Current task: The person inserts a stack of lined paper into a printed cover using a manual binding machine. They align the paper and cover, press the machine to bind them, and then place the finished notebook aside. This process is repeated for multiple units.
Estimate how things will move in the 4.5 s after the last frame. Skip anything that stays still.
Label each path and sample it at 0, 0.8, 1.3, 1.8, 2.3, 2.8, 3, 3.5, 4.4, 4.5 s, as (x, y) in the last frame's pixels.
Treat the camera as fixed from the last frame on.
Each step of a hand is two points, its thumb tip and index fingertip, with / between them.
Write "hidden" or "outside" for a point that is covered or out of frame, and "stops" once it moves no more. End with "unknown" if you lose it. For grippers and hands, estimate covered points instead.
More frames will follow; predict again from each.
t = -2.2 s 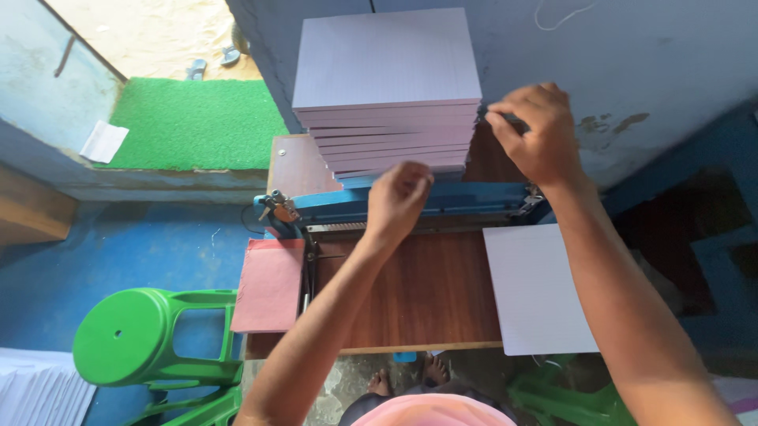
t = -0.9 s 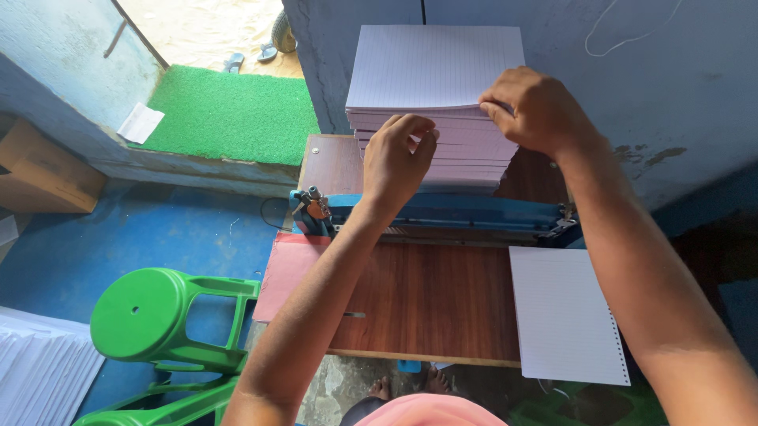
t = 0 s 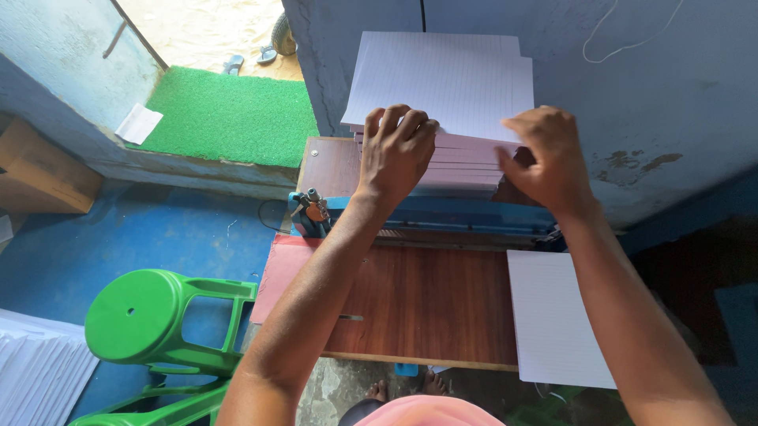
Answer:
bunch of lined paper sheets: (441, 92) (449, 138) (436, 216) (420, 268) (423, 267) (423, 269) (422, 268) (422, 268) (423, 267) (422, 278)
left hand: (430, 132)/(432, 125) (370, 153)/(360, 142) (364, 203)/(354, 200) (373, 263)/(368, 258) (364, 263)/(366, 254) (360, 261)/(362, 252) (361, 262)/(363, 252) (360, 262)/(364, 257) (356, 277)/(363, 263) (359, 287)/(364, 274)
right hand: (496, 149)/(505, 126) (544, 161)/(544, 150) (522, 218)/(521, 207) (474, 268)/(474, 253) (483, 263)/(478, 254) (486, 263)/(477, 252) (484, 260)/(476, 252) (491, 262)/(490, 254) (499, 268)/(492, 266) (495, 277)/(488, 275)

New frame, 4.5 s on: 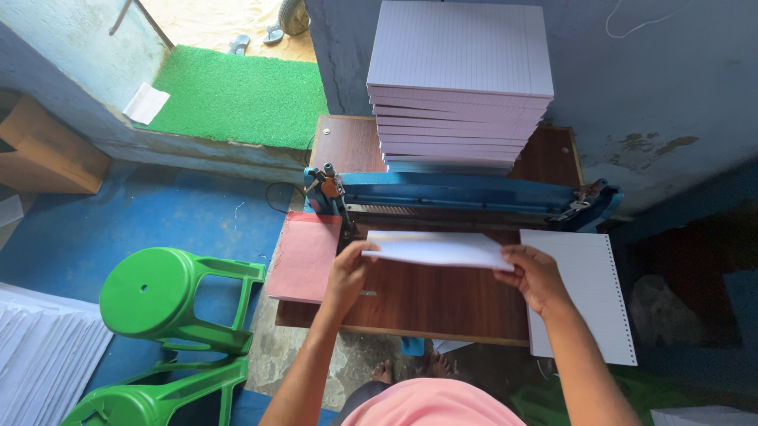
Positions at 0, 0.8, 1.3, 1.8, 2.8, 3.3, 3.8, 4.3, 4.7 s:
bunch of lined paper sheets: (436, 250) (431, 250) (415, 250) (410, 248) stops
left hand: (372, 259)/(378, 245) (370, 268)/(379, 246) (400, 296)/(395, 288) (402, 271)/(410, 276) (381, 263)/(386, 276) (379, 269)/(386, 275) stops
right hand: (507, 251)/(500, 249) (482, 265)/(478, 265) (463, 267)/(461, 265) (460, 262)/(463, 253) (444, 260)/(461, 251) (441, 263)/(462, 250) (444, 264)/(464, 250) (442, 263)/(461, 249) (453, 254)/(462, 248)

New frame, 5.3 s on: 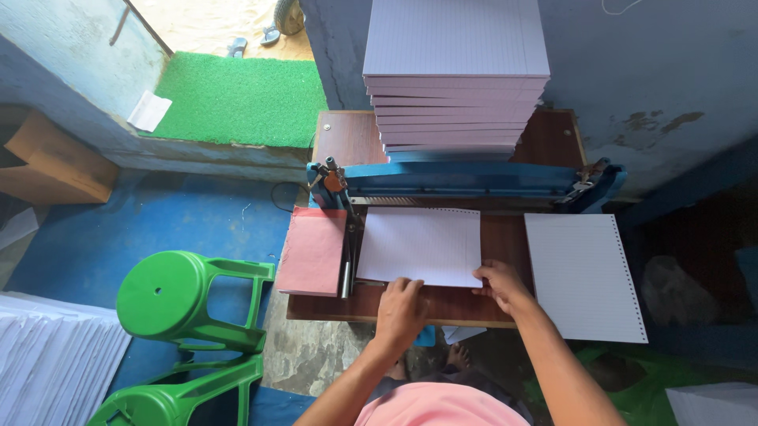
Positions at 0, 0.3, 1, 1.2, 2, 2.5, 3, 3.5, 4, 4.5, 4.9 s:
bunch of lined paper sheets: (420, 246) (424, 249) (446, 234) (472, 219) (564, 286) (581, 282) stops
left hand: (426, 300)/(420, 278) (425, 293)/(433, 271) (438, 243)/(448, 227) (451, 219)/(454, 211) (527, 279)/(516, 277) (548, 274)/(537, 274) (546, 275)/(534, 268) (555, 276)/(543, 276) (551, 267)/(536, 262) (519, 185)/(509, 176) (470, 99)/(472, 86)
right hand: (467, 263)/(465, 258) (475, 271)/(472, 269) (486, 248)/(484, 220) (491, 239)/(486, 220) (597, 269)/(600, 260) (610, 270)/(618, 253) (615, 268)/(623, 256) (618, 252)/(612, 246) (630, 221)/(639, 222) (592, 134)/(600, 127) (516, 82)/(520, 68)

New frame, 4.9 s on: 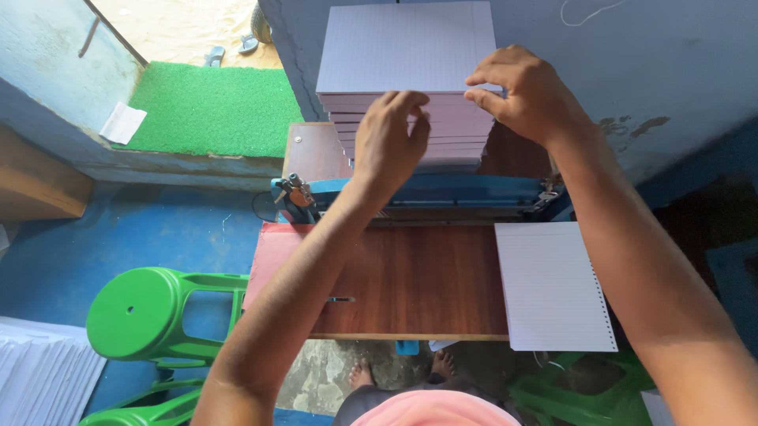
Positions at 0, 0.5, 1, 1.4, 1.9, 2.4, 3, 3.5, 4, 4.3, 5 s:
bunch of lined paper sheets: (407, 47) (407, 47) (408, 48) (408, 47) (408, 43) (404, 45) (407, 73) (419, 77) (418, 206) (411, 240) (410, 247)
left hand: (422, 114)/(424, 101) (390, 83)/(394, 70) (400, 86)/(399, 73) (414, 87)/(410, 73) (431, 86)/(423, 77) (413, 78)/(413, 75) (329, 101)/(327, 90) (313, 81)/(299, 74) (336, 199)/(330, 193) (349, 235)/(348, 229) (350, 246)/(348, 231)
right hand: (468, 96)/(472, 82) (452, 90)/(455, 84) (454, 87)/(459, 85) (455, 86)/(459, 84) (456, 76)/(462, 74) (467, 89)/(465, 61) (467, 94)/(467, 80) (516, 80)/(520, 72) (496, 210)/(499, 197) (469, 246)/(469, 235) (467, 243)/(467, 236)

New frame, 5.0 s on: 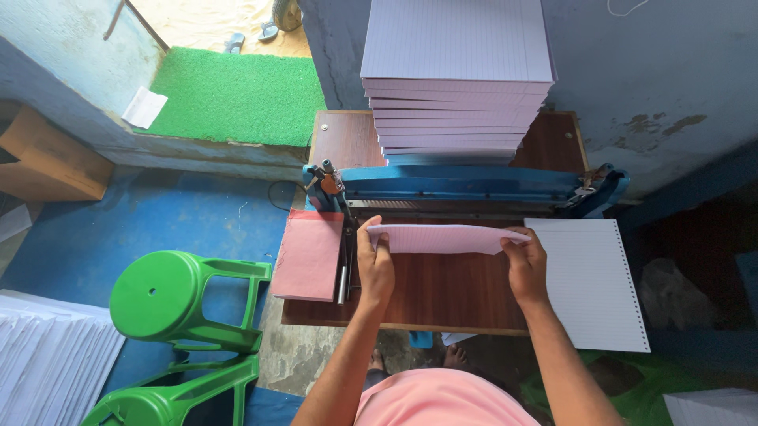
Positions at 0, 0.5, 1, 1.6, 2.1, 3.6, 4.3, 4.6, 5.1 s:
bunch of lined paper sheets: (443, 238) (442, 239) (442, 239) (440, 243) (434, 247) (414, 243) stops
left hand: (382, 235)/(381, 220) (378, 237)/(378, 224) (372, 236)/(377, 231) (375, 256)/(379, 247) (375, 273)/(380, 258) (401, 272)/(409, 276) (400, 271)/(411, 281) (393, 275)/(409, 277) (389, 264)/(406, 281)
right hand: (502, 236)/(501, 229) (506, 232)/(505, 224) (521, 238)/(516, 230) (514, 252)/(508, 250) (490, 264)/(485, 263) (470, 258)/(468, 251) (468, 250)/(469, 253) stops

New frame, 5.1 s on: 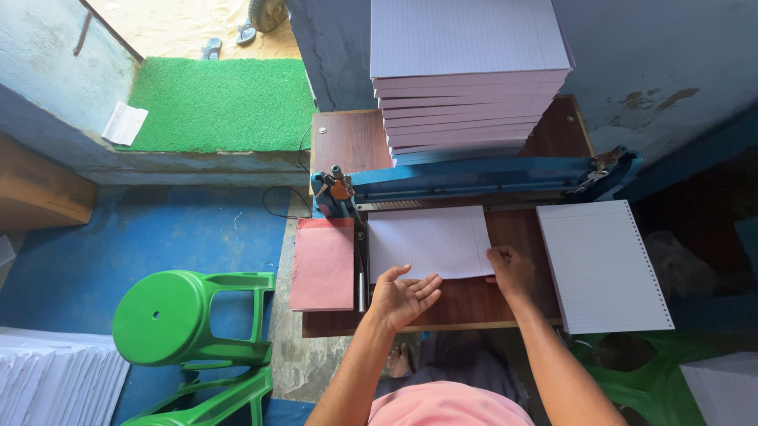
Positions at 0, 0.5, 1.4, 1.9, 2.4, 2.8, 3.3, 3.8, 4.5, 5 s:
bunch of lined paper sheets: (429, 244) (431, 244) (435, 249) (444, 247) (489, 222) (541, 267) (595, 277) (607, 274) (602, 274) (601, 272)
left hand: (407, 268)/(423, 281) (409, 270)/(426, 281) (444, 306)/(435, 301) (442, 273)/(449, 260) (457, 229)/(458, 223) (504, 266)/(501, 265) (560, 273)/(553, 275) (561, 271)/(555, 273) (556, 273)/(543, 262) (562, 275)/(553, 277)
right hand: (486, 243)/(486, 247) (487, 243)/(488, 247) (492, 267)/(501, 249) (520, 243)/(515, 240) (514, 238)/(510, 224) (581, 256)/(576, 243) (628, 260)/(628, 250) (633, 260)/(644, 241) (633, 261)/(640, 249) (624, 242)/(628, 260)

